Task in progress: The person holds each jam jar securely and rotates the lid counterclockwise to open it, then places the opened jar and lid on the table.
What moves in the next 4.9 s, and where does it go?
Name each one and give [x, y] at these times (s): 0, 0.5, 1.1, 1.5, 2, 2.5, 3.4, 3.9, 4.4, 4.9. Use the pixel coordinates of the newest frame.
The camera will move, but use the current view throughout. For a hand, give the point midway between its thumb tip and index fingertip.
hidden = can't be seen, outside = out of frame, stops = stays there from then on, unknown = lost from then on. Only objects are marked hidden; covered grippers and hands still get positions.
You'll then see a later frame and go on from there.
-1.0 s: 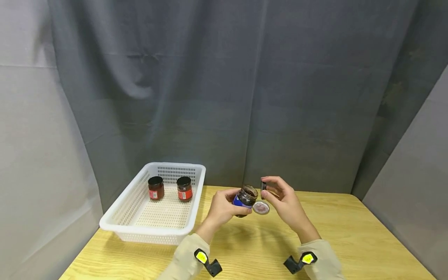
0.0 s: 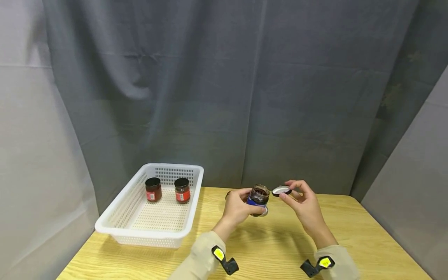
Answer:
jam jar with blue label: [258, 200] [268, 200] [272, 201] [278, 203] [282, 204] stops
black lid with white underside: [281, 191] [292, 193] [298, 198] [303, 201] [307, 207] [308, 210] [303, 211] stops
left hand: [267, 198] [277, 197] [280, 198] [288, 201] stops
right hand: [289, 191] [298, 196] [302, 202] [307, 205] [312, 211] [311, 214] [307, 216] [305, 216] [305, 215] [303, 206]

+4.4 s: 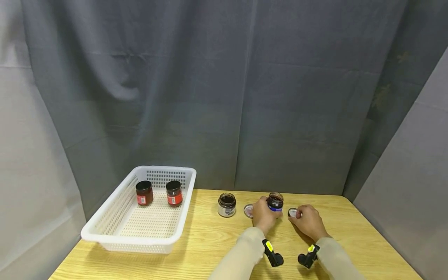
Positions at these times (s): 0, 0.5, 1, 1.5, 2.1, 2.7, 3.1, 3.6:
left hand: [281, 205] [281, 205] [281, 206] [280, 204] [277, 187] [248, 170] [233, 167] [209, 168]
right hand: [298, 217] [296, 208] [295, 208] [294, 208] [302, 186] [280, 171] [271, 174] [258, 177]

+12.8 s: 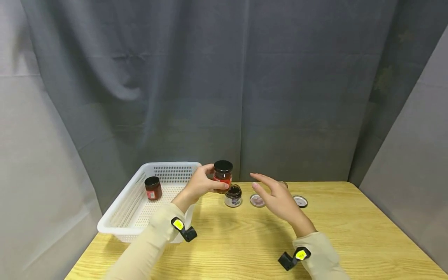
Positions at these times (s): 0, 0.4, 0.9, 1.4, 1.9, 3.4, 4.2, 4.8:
jam jar with red label: [222, 179] [224, 181] [234, 189] [234, 193] [237, 193] [240, 199] stops
black lid of red-label jar: [223, 166] [225, 168] [234, 177] [235, 180] [237, 180] [243, 187] stops
left hand: [233, 177] [236, 180] [245, 187] [246, 191] [248, 190] [253, 195] stops
right hand: [257, 178] [257, 177] [259, 176] [257, 177] [250, 179] [242, 185] stops

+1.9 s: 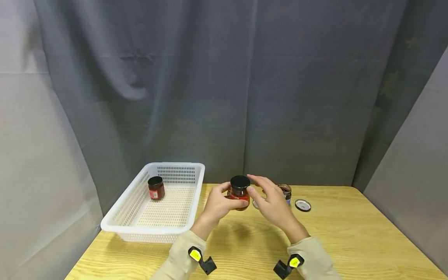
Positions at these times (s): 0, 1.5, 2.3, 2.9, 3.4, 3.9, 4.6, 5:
right hand: [253, 181] [245, 187] [244, 189] stops

